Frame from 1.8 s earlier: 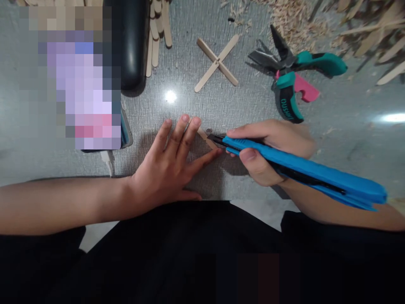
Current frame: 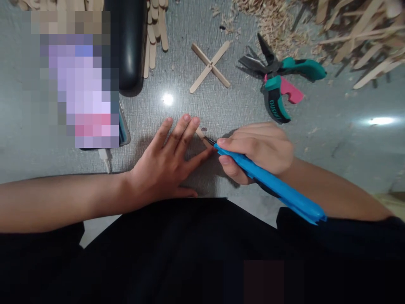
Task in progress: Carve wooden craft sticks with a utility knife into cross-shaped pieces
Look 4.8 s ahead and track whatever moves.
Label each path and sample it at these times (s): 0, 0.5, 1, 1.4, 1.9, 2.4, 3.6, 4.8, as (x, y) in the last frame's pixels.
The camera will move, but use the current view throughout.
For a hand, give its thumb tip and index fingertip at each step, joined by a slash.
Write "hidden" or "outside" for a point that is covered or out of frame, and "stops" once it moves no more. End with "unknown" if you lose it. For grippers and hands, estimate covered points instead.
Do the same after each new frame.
blue utility knife: (266, 179) (273, 196) (279, 167) (279, 159) (272, 154) (273, 166) (264, 169) (266, 167)
wooden craft stick: (202, 136) (200, 136) (198, 131) (203, 126) (203, 132) (203, 133) (202, 133) (199, 134)
left hand: (193, 189)/(216, 141) (193, 188)/(214, 142) (195, 189)/(218, 138) (202, 184)/(203, 147) (199, 172)/(219, 139) (198, 176)/(220, 135) (198, 175)/(216, 138) (205, 174)/(198, 154)
right hand: (218, 158)/(214, 154) (216, 171)/(220, 158) (217, 145)/(210, 137) (227, 138)/(217, 127) (219, 142)/(212, 132) (222, 146)/(212, 136) (214, 150)/(211, 139) (213, 147)/(211, 140)

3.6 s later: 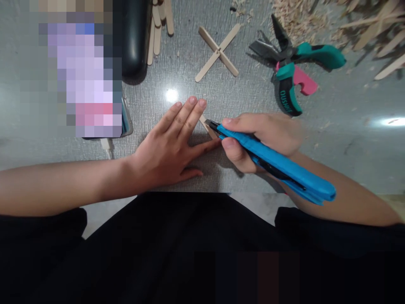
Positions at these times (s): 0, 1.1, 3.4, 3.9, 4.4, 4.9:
blue utility knife: (272, 160) (274, 159) hidden (270, 172) (264, 173) (285, 177)
left hand: (201, 169)/(221, 131) (208, 168)/(201, 147) (201, 177)/(225, 130) (201, 174)/(221, 132) (198, 173)/(219, 133) (197, 177)/(226, 138)

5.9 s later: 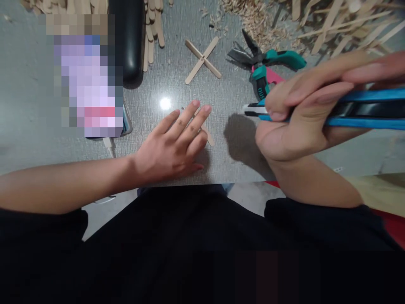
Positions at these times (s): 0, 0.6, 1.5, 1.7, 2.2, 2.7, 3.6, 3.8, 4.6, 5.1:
blue utility knife: (342, 108) (332, 183) (290, 188) (291, 188) (293, 189) (292, 189) (279, 193) (287, 191) (289, 187) (289, 186)
wooden craft stick: (204, 130) (214, 145) (217, 143) stops
left hand: (200, 165)/(204, 136) (201, 171)/(208, 152) (199, 171)/(209, 155) (201, 171)/(209, 155) (200, 171)/(209, 155) (200, 170)/(210, 155) (202, 173)/(210, 148) stops

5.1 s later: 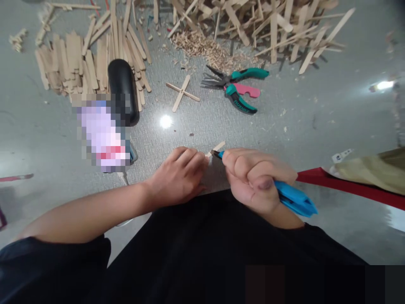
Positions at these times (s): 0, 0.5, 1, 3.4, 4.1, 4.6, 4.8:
blue utility knife: (269, 183) (270, 186) (255, 197) (261, 188) (262, 186) stops
left hand: (207, 185)/(206, 159) (207, 181)/(204, 160) (205, 179)/(204, 159) (207, 173)/(204, 158) stops
right hand: (251, 181)/(253, 188) (275, 186)/(260, 187) (271, 219)/(251, 203) (287, 213)/(265, 199) (304, 229)/(254, 192) (273, 224)/(252, 193) unknown

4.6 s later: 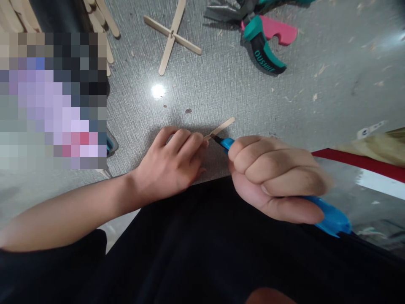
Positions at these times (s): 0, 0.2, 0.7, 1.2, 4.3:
blue utility knife: (285, 186) (284, 186) (284, 187) (285, 187) (278, 96)
wooden craft stick: (211, 134) (212, 135) (211, 134) (212, 134) (187, 127)
left hand: (205, 160)/(204, 142) (204, 159)/(204, 142) (204, 160)/(204, 142) (204, 160)/(204, 142) (179, 138)/(166, 158)

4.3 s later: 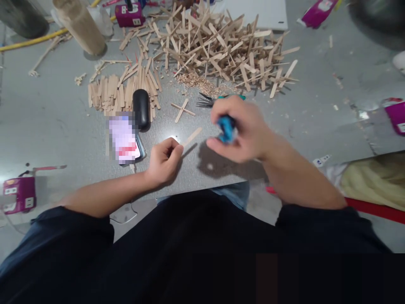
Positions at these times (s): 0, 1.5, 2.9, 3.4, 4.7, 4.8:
blue utility knife: (227, 129) (203, 123) (199, 121) stops
wooden craft stick: (189, 141) (189, 137) (175, 135) (175, 133) (179, 134) (180, 135)
teal-handled pliers: (215, 101) (215, 101) (220, 106) (220, 112) (207, 137) (207, 137)
left hand: (184, 146)/(176, 159) (181, 143)/(175, 158) (188, 136)/(173, 140) (180, 134)/(174, 141) (183, 139)/(180, 145) (182, 139)/(181, 144)
right hand: (203, 136)/(203, 124) (209, 131)/(195, 136) (220, 117)/(223, 99) (218, 124)/(213, 119) (210, 144)/(207, 143) (210, 145)/(207, 144)

